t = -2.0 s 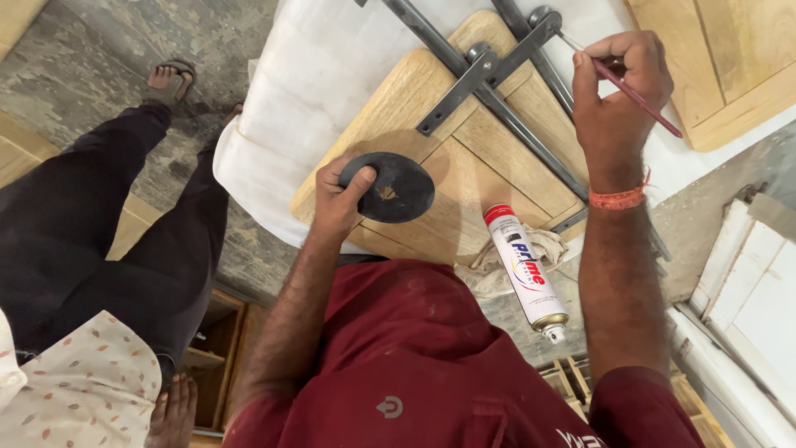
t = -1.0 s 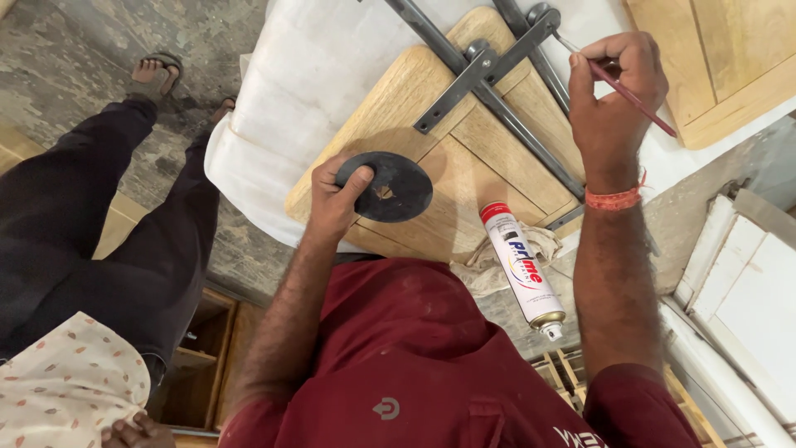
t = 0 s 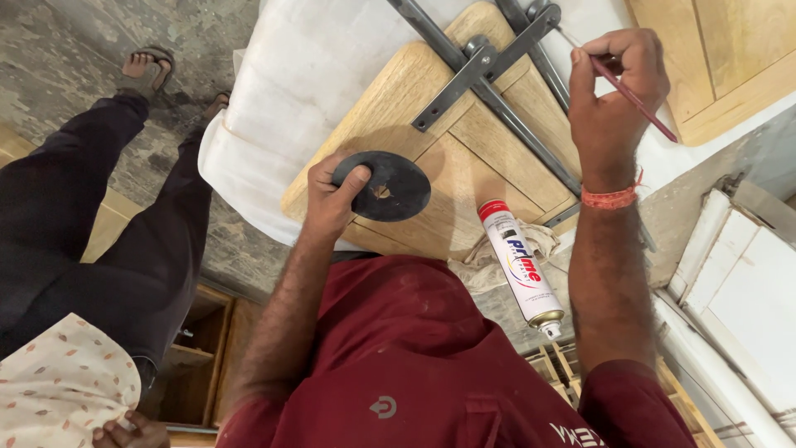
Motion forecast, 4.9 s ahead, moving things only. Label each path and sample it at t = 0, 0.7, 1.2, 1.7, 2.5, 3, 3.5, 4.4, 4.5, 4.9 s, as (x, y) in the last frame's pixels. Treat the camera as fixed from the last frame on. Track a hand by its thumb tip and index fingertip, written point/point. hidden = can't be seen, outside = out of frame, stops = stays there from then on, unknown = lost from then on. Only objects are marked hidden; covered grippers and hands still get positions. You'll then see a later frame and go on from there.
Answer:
black disc with center hole: (382, 187) (382, 188) (382, 188) (383, 188) (382, 188) (383, 188) (382, 185) (365, 227) (377, 267) (420, 393)
thin maroon paintbrush: (614, 81) (609, 80) (612, 80) (612, 81) (612, 77) (606, 76) (610, 76) outside outside outside
left hand: (365, 170)/(368, 168) (365, 170)/(370, 169) (366, 170)/(370, 170) (366, 170)/(372, 170) (366, 170)/(370, 171) (365, 170)/(371, 169) (365, 169)/(370, 168) (337, 215)/(346, 199) (351, 257)/(358, 242) (407, 398)/(411, 376)
right hand: (579, 53)/(592, 58) (573, 56)/(586, 61) (577, 56)/(590, 61) (579, 63)/(589, 63) (581, 51)/(595, 55) (578, 57)/(586, 56) (580, 48)/(593, 54) outside/(692, 444) outside outside

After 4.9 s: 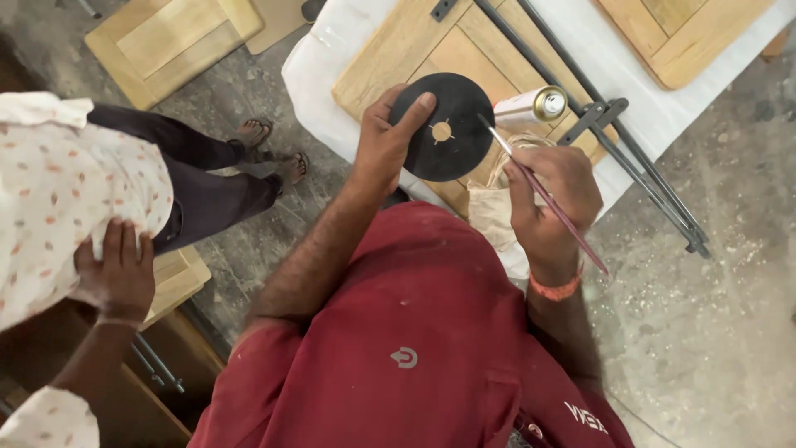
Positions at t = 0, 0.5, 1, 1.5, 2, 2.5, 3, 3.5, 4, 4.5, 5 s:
black disc with center hole: (442, 128) (430, 172) (432, 173) (425, 171) (414, 113) (394, 44) (405, 47) (405, 41) (404, 41) (404, 44) (403, 37)
thin maroon paintbrush: (542, 193) (539, 230) (523, 226) (538, 223) (542, 134) outside outside outside outside outside outside
left hand: (429, 98)/(433, 97) (416, 146)/(422, 136) (419, 148)/(423, 143) (411, 147)/(416, 140) (402, 85)/(406, 90) (389, 20)/(391, 33) (404, 27)/(404, 39) (405, 24)/(401, 39) (405, 24)/(402, 39) (405, 27)/(403, 43) (402, 21)/(402, 35)
right hand: (507, 160)/(518, 155) (489, 201)/(499, 203) (471, 202)/(483, 202) (487, 196)/(499, 199) (489, 108)/(502, 108) outside outside outside outside stops

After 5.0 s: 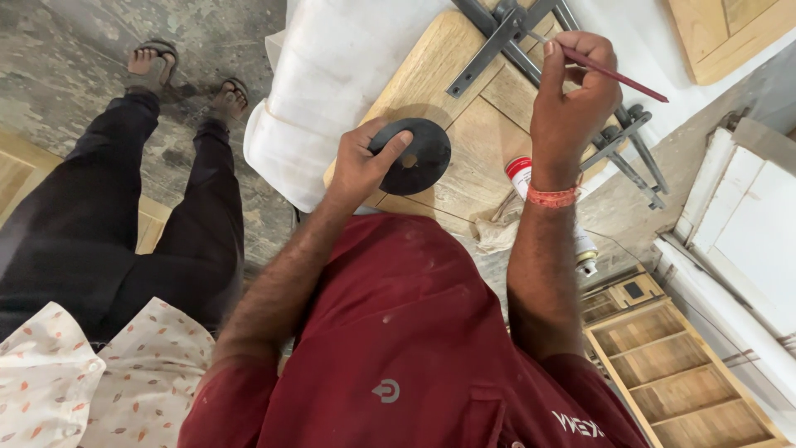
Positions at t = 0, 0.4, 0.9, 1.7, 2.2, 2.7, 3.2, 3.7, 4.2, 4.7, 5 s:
black disc with center hole: (410, 157) (409, 158) (409, 157) (409, 156) (410, 156) (414, 181) (514, 379) (458, 366) (442, 338) (512, 341) (506, 352)
thin maroon paintbrush: (593, 65) (593, 67) (600, 64) (600, 60) (597, 56) (600, 197) (538, 363) (455, 367) (438, 339) (516, 337) (507, 349)
white and red spray can: (552, 214) (552, 214) (552, 214) (552, 214) (552, 214) (552, 214) (552, 214) (552, 214) (542, 272) (484, 381) (462, 392)
left hand: (407, 136)/(404, 143) (407, 136)/(406, 141) (406, 137)/(405, 142) (406, 137)/(403, 142) (407, 135)/(403, 141) (403, 158)/(407, 147) (520, 375)/(532, 345) (447, 369)/(454, 362) (436, 336)/(442, 322) (528, 338)/(529, 323) (521, 352)/(515, 340)
right hand: (554, 40)/(556, 44) (554, 42)/(558, 47) (560, 41)/(562, 47) (557, 36)/(561, 41) (551, 36)/(556, 41) (589, 185)/(591, 196) (516, 377)/(557, 385) (533, 290)/(622, 289) (582, 287)/(623, 267) (532, 405)/(549, 381) (503, 410)/(512, 396)

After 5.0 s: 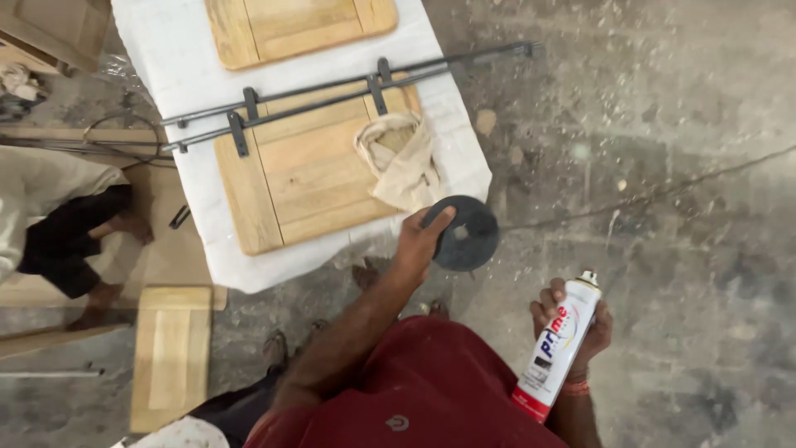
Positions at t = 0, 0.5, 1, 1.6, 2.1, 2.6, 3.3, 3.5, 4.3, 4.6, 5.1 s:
black disc with center hole: (460, 233) (581, 281) (594, 299) (584, 302) (600, 315) (606, 327) (604, 327) (601, 324) (578, 310) (543, 280) (340, 264)
thin maroon paintbrush: (439, 225) (566, 275) (579, 288) (570, 290) (588, 299) (596, 311) (595, 312) (591, 310) (566, 297) (528, 270) (390, 256)
white and red spray can: (556, 348) (652, 419) (645, 435) (682, 428) (659, 408) (642, 395) (643, 399) (645, 401) (628, 386) (600, 347) (473, 174)
left hand: (449, 211)/(454, 216) (578, 262)/(575, 260) (594, 284)/(592, 277) (584, 289)/(579, 280) (595, 303)/(594, 299) (605, 313)/(605, 304) (604, 314)/(603, 303) (600, 313)/(598, 301) (573, 299)/(575, 288) (529, 270)/(531, 265) (324, 266)/(324, 253)
right hand: (607, 306)/(585, 276) (727, 420)/(726, 384) (715, 432)/(713, 394) (731, 415)/(774, 407) (660, 377)/(708, 375) (624, 362)/(669, 355) (624, 366)/(668, 361) (628, 369)/(674, 367) (606, 354)/(654, 349) (588, 326)/(650, 322) (470, 172)/(514, 132)

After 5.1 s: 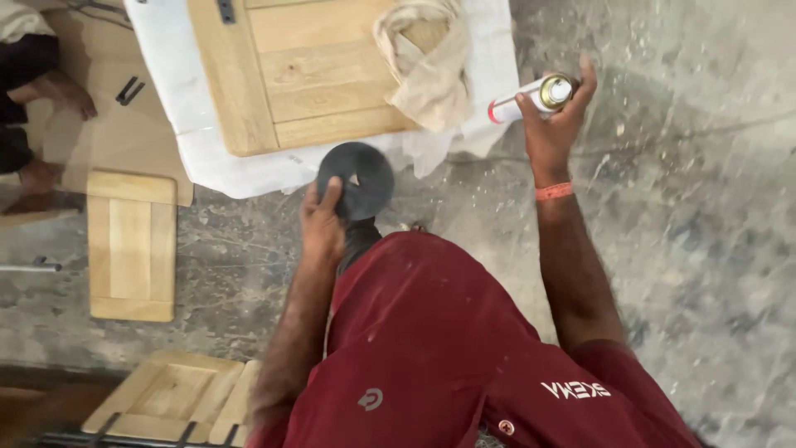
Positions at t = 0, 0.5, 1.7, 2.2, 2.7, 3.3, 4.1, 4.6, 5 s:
black disc with center hole: (356, 180) (269, 133) (437, 248) (473, 263) (458, 279) (461, 351) (442, 447) outside outside
thin maroon paintbrush: (415, 180) (252, 138) (433, 241) (595, 351) (516, 425) outside outside outside outside
white and red spray can: (531, 100) outside stops
left hand: (339, 181)/(337, 165) (242, 136)/(247, 124) (421, 228)/(437, 216) (459, 247)/(471, 232) (453, 281)/(472, 253) (453, 351)/(481, 331) outside/(461, 429) outside/(459, 446) outside
right hand: (522, 96)/(590, 56) (352, 3)/outside (454, 230)/(441, 203) (598, 340)/(593, 337) (522, 403)/(526, 415) outside outside outside outside

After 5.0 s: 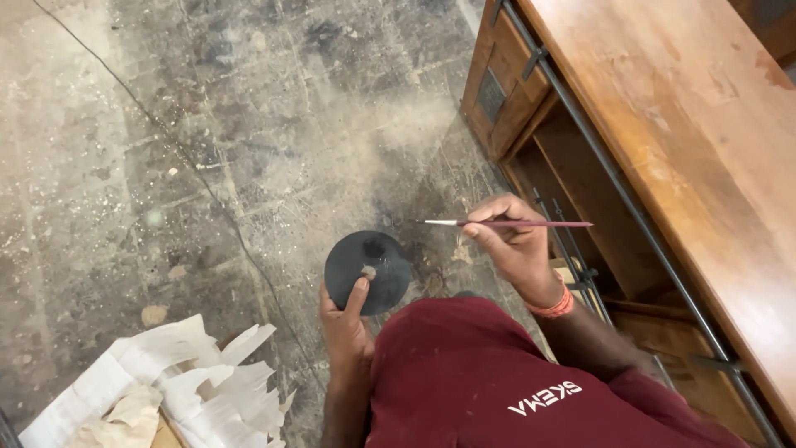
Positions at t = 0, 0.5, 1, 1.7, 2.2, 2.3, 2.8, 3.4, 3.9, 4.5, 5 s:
black disc with center hole: (368, 273) (382, 278) (389, 273) (361, 313) (300, 425) outside outside outside outside outside outside
thin maroon paintbrush: (500, 223) (515, 232) (500, 243) (426, 263) (343, 367) (321, 396) outside outside outside outside outside
left hand: (359, 281)/(345, 265) (376, 286)/(363, 266) (386, 283)/(368, 264) (361, 326)/(343, 308) (302, 440)/(280, 420) outside outside outside outside outside outside
right hand: (468, 231)/(473, 221) (481, 235)/(489, 230) (467, 248)/(472, 240) (392, 279)/(402, 272) (315, 384)/(327, 379) (299, 413)/(308, 407) outside outside outside outside outside

